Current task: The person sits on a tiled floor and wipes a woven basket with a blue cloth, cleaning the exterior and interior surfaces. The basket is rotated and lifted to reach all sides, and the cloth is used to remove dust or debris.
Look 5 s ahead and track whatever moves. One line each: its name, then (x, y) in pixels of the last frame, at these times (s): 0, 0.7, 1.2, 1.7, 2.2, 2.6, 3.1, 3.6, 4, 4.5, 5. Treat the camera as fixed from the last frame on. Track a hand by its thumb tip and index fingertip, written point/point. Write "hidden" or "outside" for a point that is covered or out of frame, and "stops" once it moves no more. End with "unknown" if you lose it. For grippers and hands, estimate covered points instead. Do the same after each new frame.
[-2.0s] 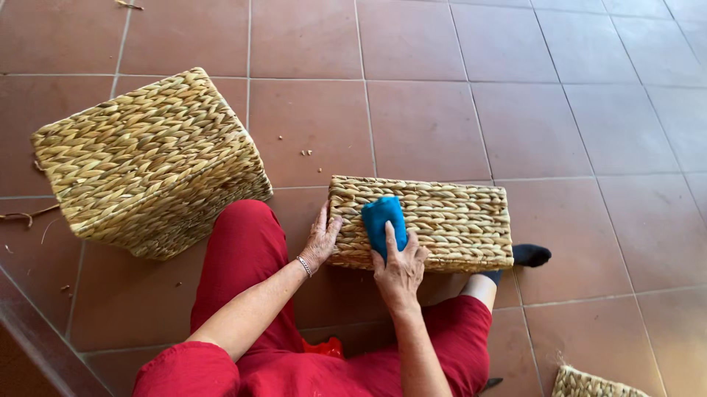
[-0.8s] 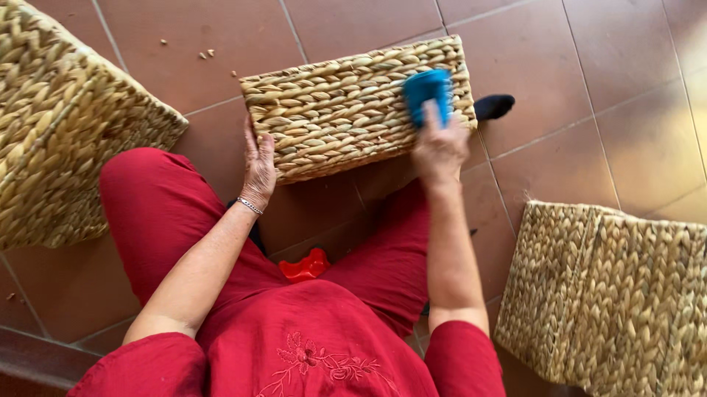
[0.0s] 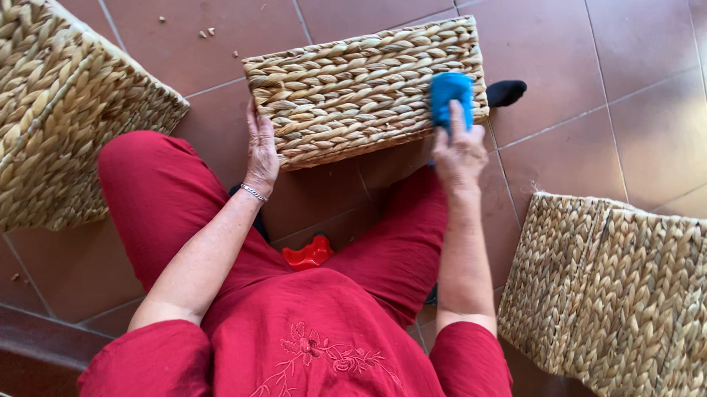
small woven basket with handle cutouts: (366, 93) (372, 106) (369, 117) (364, 125) (358, 124) (353, 122) (353, 117) (337, 123) (333, 138) (411, 128) (407, 153)
blue cloth: (452, 100) (454, 118) (452, 129) (339, 146) (297, 134) (470, 82) (348, 151) (460, 150) (455, 179) (391, 232) (359, 248)
left hand: (263, 117)/(254, 96) (281, 97)/(276, 89) (279, 107)/(269, 91) (281, 81)/(273, 88) (279, 76)/(266, 89) (280, 72)/(267, 86) (264, 68)/(249, 83) (352, 42)/(340, 46) (394, 66)/(369, 84) (302, 89)/(300, 115) (344, 114)/(330, 136)
right hand: (434, 129)/(449, 97) (436, 143)/(460, 114) (433, 152)/(459, 123) (348, 178)/(339, 157) (303, 172)/(289, 147) (454, 100)/(470, 76) (353, 185)/(344, 163) (471, 151)/(473, 137) (465, 186)/(466, 164) (374, 276)/(389, 241) (345, 292)/(351, 258)

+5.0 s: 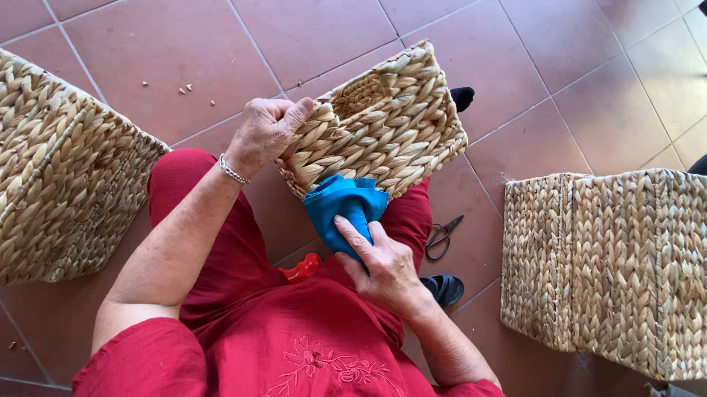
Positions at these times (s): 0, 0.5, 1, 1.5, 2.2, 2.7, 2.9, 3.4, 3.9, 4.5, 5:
small woven basket with handle cutouts: (370, 127) (370, 150) (377, 143) (365, 144) (369, 145) (367, 145) (367, 147) (367, 138) (362, 137) (361, 132) (360, 128)
blue cloth: (345, 212) (449, 131) (303, 201) (450, 146) (439, 102) (458, 80) (448, 104) (373, 154) (437, 126) (387, 139) (384, 135)
left hand: (310, 101)/(303, 127) (320, 113)/(321, 123) (313, 103)/(309, 111) (321, 97)/(307, 113) (309, 76)/(316, 118) (313, 90)/(318, 118) (323, 107)/(322, 120) (319, 98)/(321, 114) (326, 123)/(322, 126) (321, 122)/(328, 100) (316, 120)/(329, 71)
right hand: (341, 257)/(338, 218) (438, 162)/(457, 132) (304, 248)/(302, 211) (413, 171)/(437, 146) (410, 133)/(432, 106) (438, 109)/(460, 83) (425, 129)/(449, 103) (368, 191)/(372, 161) (422, 152)/(441, 127) (366, 174)/(381, 142) (364, 170)/(379, 137)

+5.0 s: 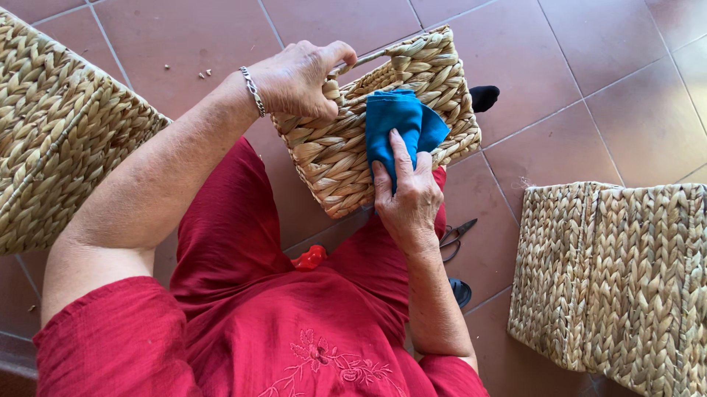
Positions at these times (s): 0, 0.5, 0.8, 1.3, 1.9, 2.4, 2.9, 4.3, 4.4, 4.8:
small woven basket with handle cutouts: (376, 121) (372, 118) (373, 108) (368, 113) (351, 121) (285, 112) (261, 123) (345, 121) (348, 117) (346, 111)
blue cloth: (400, 130) (396, 124) (313, 156) (422, 96) (490, 119) (339, 132) (403, 153) (409, 55) (399, 53) (272, 138)
left hand: (329, 109)/(347, 58) (335, 105)/(344, 49) (344, 81)/(338, 83) (339, 55)/(327, 74) (309, 62)/(304, 76) (310, 40)/(288, 36) (262, 36)/(257, 44) (278, 105)/(280, 124) (276, 107)/(279, 124) (246, 87)/(275, 114)
right hand: (376, 166)/(395, 132) (373, 158)/(392, 125) (314, 200)/(312, 165) (392, 129)/(411, 101) (496, 115)/(498, 98) (344, 163)/(346, 134) (406, 141)/(405, 132) (402, 77)/(412, 50) (384, 84)/(400, 54) (296, 165)/(272, 148)

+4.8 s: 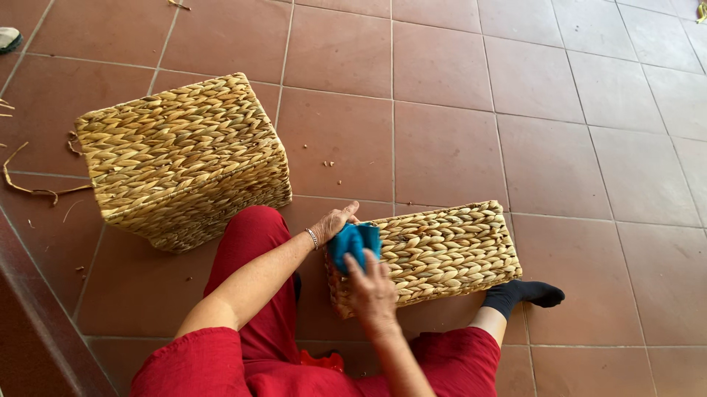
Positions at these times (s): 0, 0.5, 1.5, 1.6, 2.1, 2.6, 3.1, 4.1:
blue cloth: (355, 247) (485, 228) (391, 265) (331, 292) (512, 258) (367, 292) (486, 268) (342, 298)
left hand: (357, 199)/(363, 225) (371, 218)/(364, 231) (359, 231)/(347, 245) (358, 231)/(350, 245) (360, 230)/(352, 242) (355, 229)/(347, 240) (357, 228)/(349, 240) (360, 224)/(346, 235)
right hand: (360, 279)/(350, 256) (460, 244)/(477, 228) (389, 302)/(386, 275) (340, 327)/(329, 300) (497, 275)/(510, 256) (358, 326)/(361, 298) (482, 290)/(489, 270) (350, 330)/(343, 307)

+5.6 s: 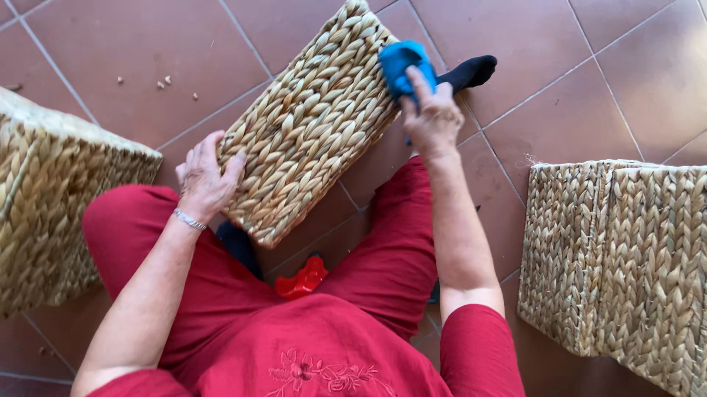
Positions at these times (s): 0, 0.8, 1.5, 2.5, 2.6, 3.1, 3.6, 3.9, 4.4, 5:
small woven basket with handle cutouts: (315, 124) (338, 127) (363, 115) (380, 132) (380, 137) (376, 136) (372, 142) (375, 136) stops
blue cloth: (407, 71) (468, 107) (381, 212) (374, 143) (365, 163) (459, 99) (480, 94) (424, 109) (467, 89) (477, 82)
left hand: (241, 156)/(221, 134) (307, 55)/(301, 93) (289, 152)/(305, 158) (342, 94)/(336, 107) (351, 101)/(343, 113) (356, 83)/(351, 101) (356, 92)/(352, 106) (351, 80)/(349, 93) (353, 79)/(349, 91) (360, 82)/(337, 93)
right hand: (405, 102)/(412, 70) (486, 113)/(483, 90) (380, 258)/(379, 225) (365, 188)/(372, 154) (356, 207)/(359, 173) (437, 119)/(470, 90) (462, 119)/(495, 90) (403, 142)/(432, 109) (449, 111)/(482, 81) (457, 102)/(492, 73)

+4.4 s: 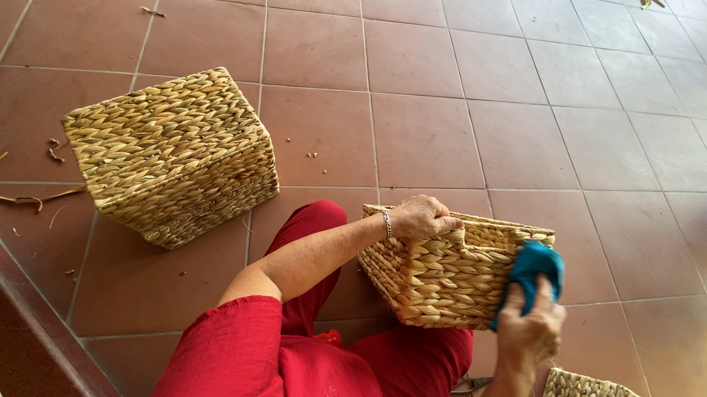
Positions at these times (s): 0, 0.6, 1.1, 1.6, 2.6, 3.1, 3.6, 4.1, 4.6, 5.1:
small woven basket with handle cutouts: (453, 268) (453, 268) (452, 264) (453, 263) (454, 260) (454, 258) (454, 257) (452, 262) (467, 263) (454, 267)
blue cloth: (534, 277) (541, 276) (541, 267) (539, 265) (540, 260) (447, 242) (487, 238) (545, 259) (414, 260) (546, 306)
left hand: (462, 226)/(450, 232) (461, 231)/(438, 230) (469, 215)/(444, 214) (468, 214)/(449, 213) (450, 202)/(428, 217) (453, 200)/(437, 212) (454, 189)/(442, 205) (447, 205)/(443, 219) (436, 204)/(417, 219) (430, 208)/(418, 220)
right hand: (514, 285)/(546, 277) (522, 282)/(555, 276) (519, 273)/(553, 267) (519, 272)/(552, 268) (520, 270)/(552, 263) (430, 270)/(449, 249) (460, 253)/(486, 240) (529, 264)/(555, 255) (403, 297)/(415, 270) (557, 302)/(555, 292)

